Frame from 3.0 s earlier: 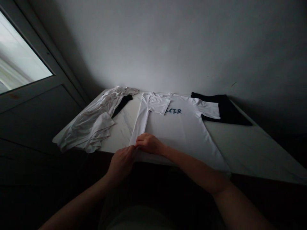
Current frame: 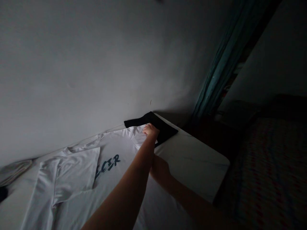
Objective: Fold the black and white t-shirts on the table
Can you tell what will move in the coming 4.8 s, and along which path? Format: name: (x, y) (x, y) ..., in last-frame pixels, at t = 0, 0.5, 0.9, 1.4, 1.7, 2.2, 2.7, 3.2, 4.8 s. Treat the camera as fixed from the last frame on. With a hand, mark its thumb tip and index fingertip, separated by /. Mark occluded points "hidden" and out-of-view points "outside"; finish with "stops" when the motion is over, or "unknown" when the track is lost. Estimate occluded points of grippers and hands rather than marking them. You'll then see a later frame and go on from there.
white t-shirt with blue lettering: (113, 195) (112, 205) (100, 224) (97, 221) (97, 221) (97, 220) (101, 207) (94, 214) (92, 223)
left hand: (156, 128)/(151, 128) (132, 118)/(133, 122) (93, 144)/(92, 146) (85, 156)/(81, 149) (108, 138)/(104, 136) (111, 137)/(108, 137) (114, 136)/(110, 138) (92, 153)/(88, 151) (77, 163)/(74, 165)
right hand: (151, 162)/(150, 162) (150, 176)/(148, 175) (133, 194)/(129, 191) (135, 197)/(128, 192) (138, 198)/(132, 192) (131, 203)/(125, 197) (120, 169)/(121, 172) (112, 147)/(110, 144) (87, 189)/(90, 186)

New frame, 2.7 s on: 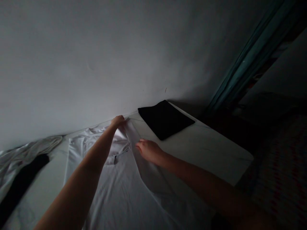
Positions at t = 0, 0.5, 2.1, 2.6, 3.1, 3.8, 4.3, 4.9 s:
white t-shirt with blue lettering: (120, 179) (114, 184) (114, 190) (116, 180) (117, 179) (112, 184) (116, 186) (111, 200)
left hand: (128, 121)/(124, 123) (110, 134)/(106, 132) (98, 142)/(95, 143) (121, 120)/(120, 121) (129, 118)/(127, 118) (123, 133)/(127, 127) (109, 142)/(111, 134) outside/(183, 219)
right hand: (137, 151)/(138, 154) (127, 131)/(125, 128) (109, 163)/(111, 161) (133, 140)/(129, 138) (140, 179)/(138, 162) (132, 171)/(125, 156) (133, 167)/(129, 153) outside

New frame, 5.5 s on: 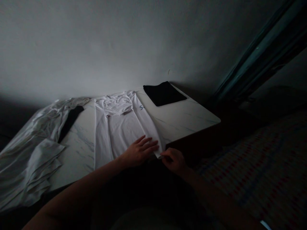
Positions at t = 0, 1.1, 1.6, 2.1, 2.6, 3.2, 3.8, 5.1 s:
white t-shirt with blue lettering: (123, 128) (123, 129) (124, 127) (125, 128) (125, 127) (124, 128) (118, 121) (119, 110)
left hand: (151, 155)/(159, 147) (129, 110)/(132, 106) (114, 104)/(111, 104) (111, 104)/(110, 104) (125, 112)/(129, 109) (100, 177)/(112, 162) (92, 144)/(101, 141) (102, 105)/(98, 101)
right hand: (163, 156)/(160, 156) (143, 136)/(138, 125) (130, 101)/(127, 100) (128, 99)/(129, 95) (137, 122)/(133, 113) (163, 150)/(153, 150) (149, 118)/(148, 122) (127, 99)/(128, 95)

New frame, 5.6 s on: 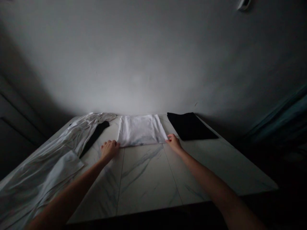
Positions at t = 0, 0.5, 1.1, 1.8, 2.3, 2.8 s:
white t-shirt with blue lettering: (141, 130) (149, 158) (150, 159) (148, 159) (148, 158) (143, 158)
left hand: (118, 144)/(115, 146) (120, 151)/(117, 152) (123, 130)/(122, 129) (141, 139)/(141, 131) (125, 138)/(120, 133) unknown

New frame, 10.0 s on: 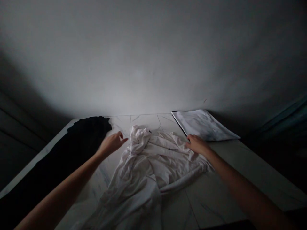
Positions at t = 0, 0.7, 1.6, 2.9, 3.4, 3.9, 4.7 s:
white t-shirt with small chest logo: (146, 169) (135, 170) (139, 147) (162, 99) (172, 192) (148, 190) (143, 152)
left hand: (127, 141)/(124, 140) (106, 132)/(103, 127) (99, 74)/(93, 76) outside unknown
right hand: (185, 144)/(185, 141) (170, 135)/(169, 134) (195, 77)/(192, 81) outside unknown

